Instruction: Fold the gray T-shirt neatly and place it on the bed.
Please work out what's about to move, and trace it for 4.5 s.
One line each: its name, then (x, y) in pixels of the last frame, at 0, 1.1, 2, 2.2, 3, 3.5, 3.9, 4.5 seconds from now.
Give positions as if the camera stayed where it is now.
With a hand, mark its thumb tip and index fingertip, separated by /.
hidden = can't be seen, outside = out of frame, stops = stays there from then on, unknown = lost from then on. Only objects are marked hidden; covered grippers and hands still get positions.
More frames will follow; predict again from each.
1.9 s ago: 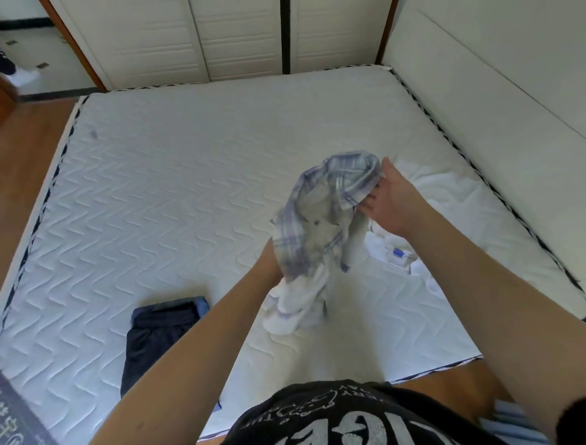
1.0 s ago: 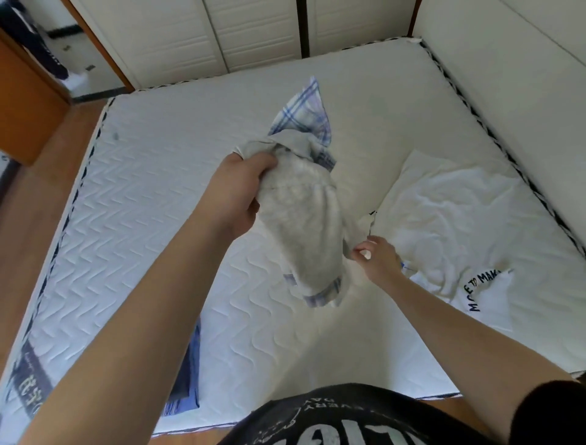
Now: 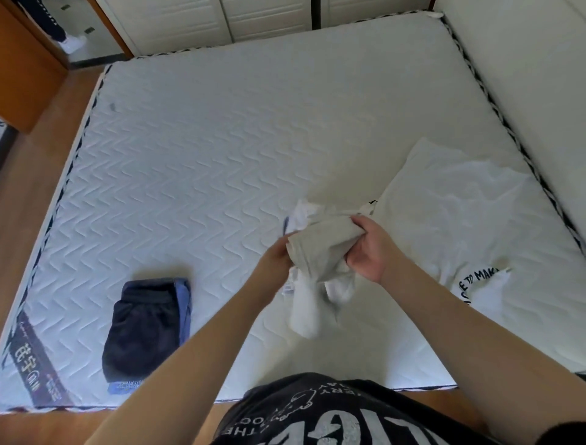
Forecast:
gray T-shirt with plaid trim: (319, 261) (324, 264) (311, 283) (314, 271) (325, 261) (337, 248) (328, 266) (282, 310)
left hand: (300, 255)/(309, 233) (301, 268)/(320, 264) (293, 299)/(301, 290) (313, 288)/(317, 300) (295, 272)/(285, 275) (249, 263)/(243, 275) (243, 276)/(235, 276) (181, 346)/(174, 335)
right hand: (348, 218)/(329, 216) (324, 289)/(319, 263) (320, 291)/(330, 290) (330, 270)/(342, 269) (355, 224)/(354, 229) (429, 182)/(427, 188) (417, 210)/(414, 220) (371, 335)/(369, 327)

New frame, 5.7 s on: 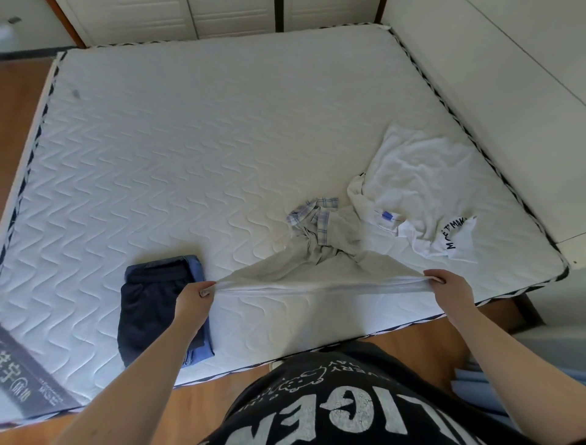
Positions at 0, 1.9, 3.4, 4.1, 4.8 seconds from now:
gray T-shirt with plaid trim: (322, 261) (261, 3) (296, 228) (297, 238) (297, 238)
left hand: (210, 290)/(216, 285) outside (228, 328)/(225, 324) (235, 335)/(229, 331) (225, 244)/(225, 240)
right hand: (436, 282)/(424, 274) outside (394, 292)/(397, 291) (385, 287)/(394, 286) (302, 231)/(294, 229)

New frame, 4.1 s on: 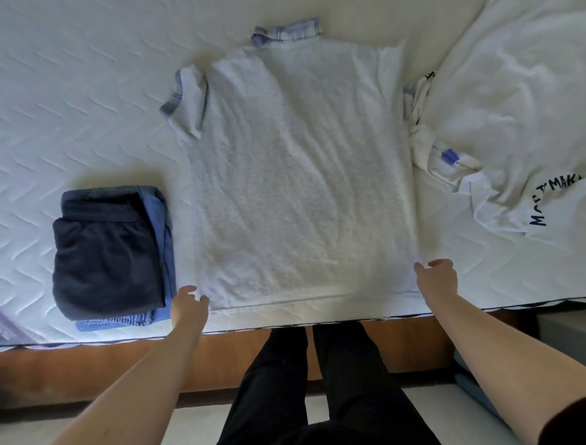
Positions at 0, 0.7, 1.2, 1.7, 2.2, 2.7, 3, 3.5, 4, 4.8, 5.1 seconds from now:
gray T-shirt with plaid trim: (302, 176) (302, 176) (302, 176) (285, 161) (284, 163) (279, 158) (287, 164) (289, 159) stops
left hand: (203, 298)/(197, 290) (188, 177)/(190, 170) (166, 94)/(150, 94) (147, 125)/(149, 131) (163, 131)/(159, 125) (154, 132)/(150, 104) (154, 139)/(138, 125) (196, 58)/(199, 66) (205, 67)/(205, 74) (195, 66)/(202, 75) (207, 66)/(198, 66)
right hand: (416, 265)/(430, 265) (309, 169)/(297, 163) (230, 113)/(227, 103) (200, 103)/(200, 91) (186, 102)/(176, 93) (218, 80)/(227, 70) (225, 80)/(226, 70) (240, 39)/(232, 32) (244, 45)/(249, 40) (254, 10)/(258, 21) (262, 8)/(268, 3)

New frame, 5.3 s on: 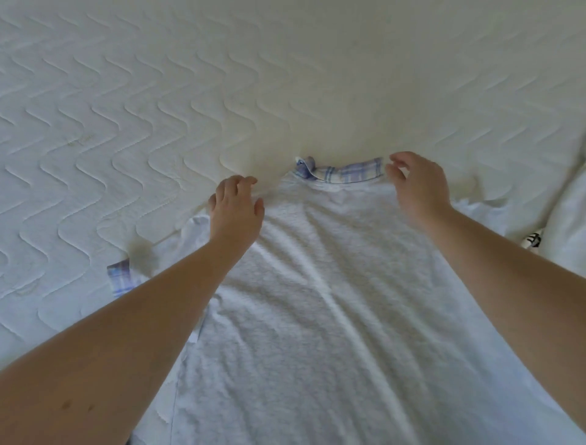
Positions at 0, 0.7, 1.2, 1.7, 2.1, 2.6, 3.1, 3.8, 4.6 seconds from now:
gray T-shirt with plaid trim: (348, 344) (369, 337) (364, 332) (374, 338) (371, 340) (397, 347) (389, 355) (387, 369) (314, 365)
left hand: (257, 200)/(251, 179) (409, 191)/(434, 173) (431, 198)/(430, 192) (439, 199)/(445, 197) (508, 238)/(487, 217) (537, 227)/(524, 220) (561, 227)/(563, 227) (444, 231)/(476, 216) (294, 255)/(312, 248)
right hand: (390, 163)/(391, 157) (487, 223)/(491, 216) (491, 273)/(488, 253) (538, 238)/(550, 233) (488, 266)/(516, 266) outside (576, 305)/(571, 306) (484, 293)/(480, 270) (343, 307)/(343, 291)

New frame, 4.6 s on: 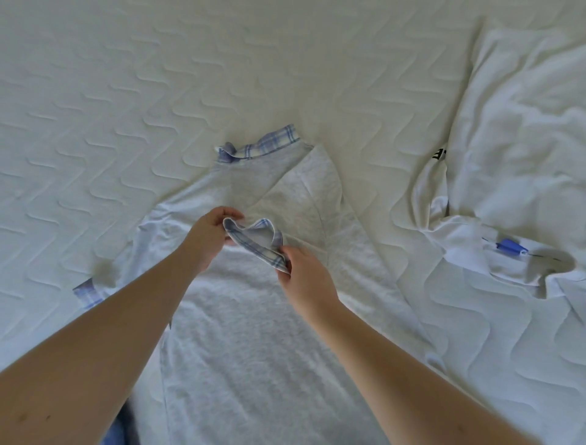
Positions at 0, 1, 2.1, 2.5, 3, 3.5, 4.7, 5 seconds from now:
gray T-shirt with plaid trim: (279, 321) (293, 296) (286, 318) (293, 326) (287, 331) (295, 358) (307, 384) (302, 381)
left hand: (232, 233)/(243, 221) (326, 148)/(328, 140) (319, 194)/(314, 192) (370, 301)/(365, 319) (403, 347)/(399, 340) (424, 408)/(413, 391) outside outside
right hand: (276, 260)/(278, 248) (323, 235)/(338, 204) (355, 320)/(366, 286) (426, 378)/(442, 366) outside outside outside outside

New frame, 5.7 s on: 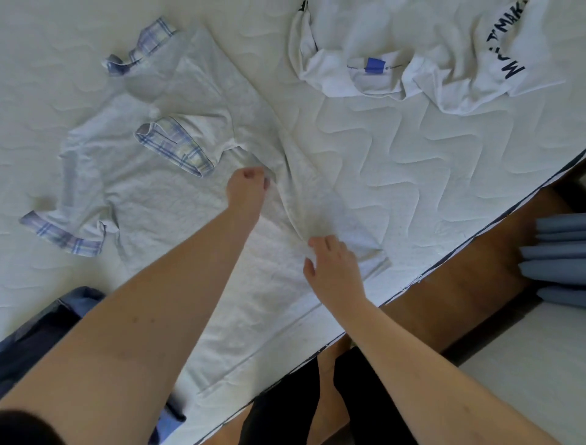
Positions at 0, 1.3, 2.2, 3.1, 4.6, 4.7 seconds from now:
gray T-shirt with plaid trim: (224, 211) (217, 197) (200, 186) (216, 170) (213, 188) (209, 191)
left hand: (260, 170)/(264, 176) (181, 115)/(178, 125) (166, 79)/(158, 81) (213, 26)/(206, 31) (252, 164)/(253, 184) (270, 179)/(269, 186)
right hand: (308, 258)/(312, 242) (262, 199)/(272, 190) (229, 136)/(243, 126) (268, 98)/(276, 106) (321, 182)/(331, 178) (332, 199)/(343, 197)

